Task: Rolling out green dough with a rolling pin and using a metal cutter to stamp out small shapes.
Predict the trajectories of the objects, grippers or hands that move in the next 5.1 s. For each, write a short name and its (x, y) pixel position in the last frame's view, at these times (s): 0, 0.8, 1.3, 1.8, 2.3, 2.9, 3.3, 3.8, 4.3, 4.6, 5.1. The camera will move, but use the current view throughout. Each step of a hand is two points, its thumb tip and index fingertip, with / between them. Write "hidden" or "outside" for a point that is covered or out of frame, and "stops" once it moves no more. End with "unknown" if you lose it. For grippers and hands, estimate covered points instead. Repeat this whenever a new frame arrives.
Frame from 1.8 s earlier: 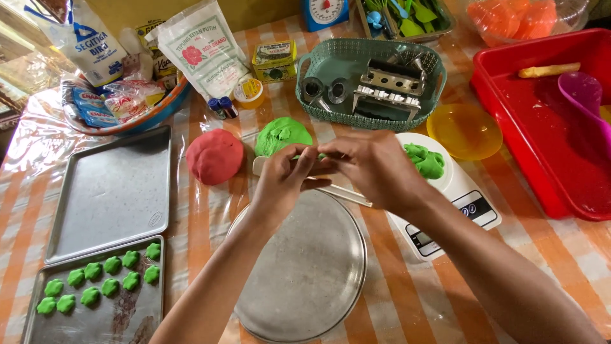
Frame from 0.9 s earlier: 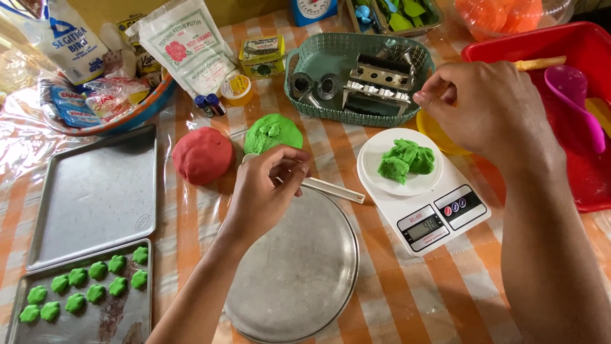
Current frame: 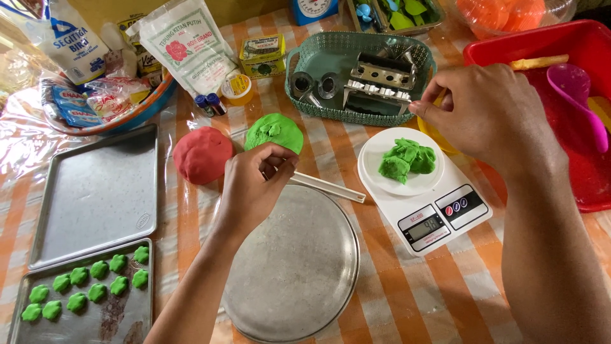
white plastic spatula: (307, 180) (293, 175) (299, 165) (288, 168) (304, 179) stops
small pinch of green dough: hidden hidden hidden hidden (273, 150) (400, 141) (421, 102) (422, 116) (424, 127) (420, 127) (414, 126)
left hand: (296, 163)/(296, 162) (262, 184)/(251, 182) (264, 172)/(259, 181) (265, 174)/(261, 181) (280, 161)/(278, 156) (284, 157)/(284, 130) (269, 147)/(268, 124) stops
right hand: (411, 106)/(431, 111) (323, 186)/(327, 186) (334, 180)/(340, 182) (327, 181)/(321, 180) (301, 165)/(298, 141) (401, 133)/(401, 141) (427, 108)/(426, 114) (435, 101)/(430, 100) (427, 125)/(414, 128) (422, 126)/(414, 133) (421, 117)/(417, 125)

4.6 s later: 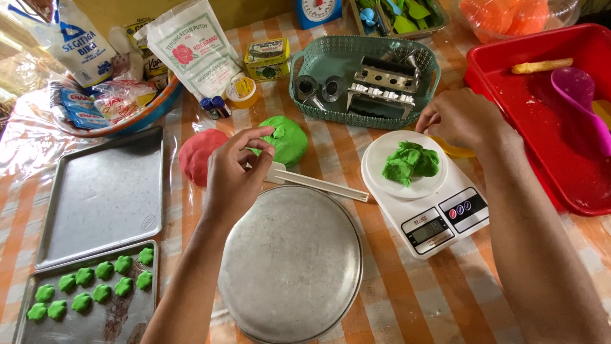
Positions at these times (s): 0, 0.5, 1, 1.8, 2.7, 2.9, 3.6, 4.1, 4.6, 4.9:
palm-sized portion of green dough: (411, 162) (411, 162) (411, 162) (411, 162) (342, 146) (277, 175) (278, 201) (303, 200) (269, 198) (250, 196)
left hand: (271, 150)/(273, 131) (273, 150)/(274, 131) (273, 150)/(275, 132) (278, 146)/(275, 167) (321, 185)/(300, 116) (273, 141)/(296, 138) (273, 218)/(271, 164) (313, 227)/(303, 168) (294, 183)/(285, 165) (231, 150)/(261, 184)
right hand: (425, 129)/(418, 136) (424, 120)/(420, 128) (436, 133)/(417, 139) (412, 149)/(411, 123) (341, 146)/(346, 138) (284, 193)/(269, 158) (283, 168)/(258, 176) (291, 165)/(294, 192) (317, 134)/(245, 171) (293, 175)/(276, 140)

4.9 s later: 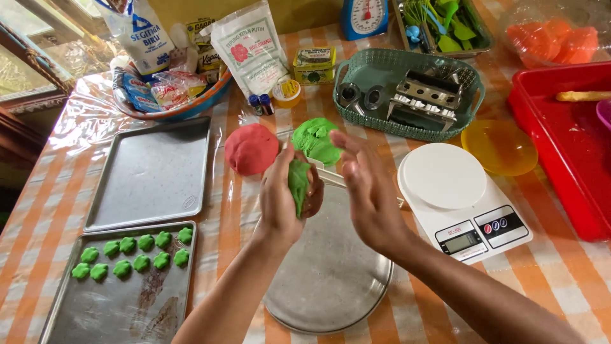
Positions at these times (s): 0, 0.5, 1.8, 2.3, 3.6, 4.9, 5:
palm-sized portion of green dough: (299, 184) (341, 194) (334, 181) (302, 192) (285, 147) (304, 199) (298, 202)
left hand: (286, 141)/(309, 175) (308, 171)/(348, 148) (334, 179)/(321, 137) (287, 146)/(300, 177) (226, 141)/(269, 129) (279, 181)/(270, 136) (262, 189)/(264, 131)
right hand: (350, 167)/(333, 135) (353, 156)/(329, 184) (336, 173)/(333, 174) (319, 190)/(319, 128) (288, 260)/(281, 196) (323, 198)/(297, 164) (308, 213)/(288, 171)

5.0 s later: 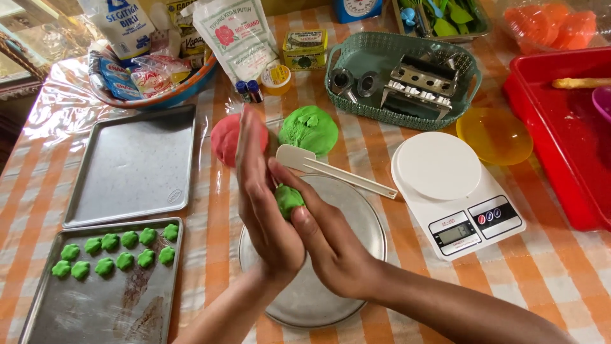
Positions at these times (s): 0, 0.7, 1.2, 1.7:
palm-sized portion of green dough: (288, 201) (319, 197) (337, 182) (310, 177)
left hand: (249, 188)/(251, 124) (297, 179)/(323, 193) (360, 186)/(354, 126) (289, 150)/(340, 136)
right hand: (299, 211)/(277, 166) (333, 158)/(288, 150) (343, 139)/(339, 163) (302, 190)/(286, 155)

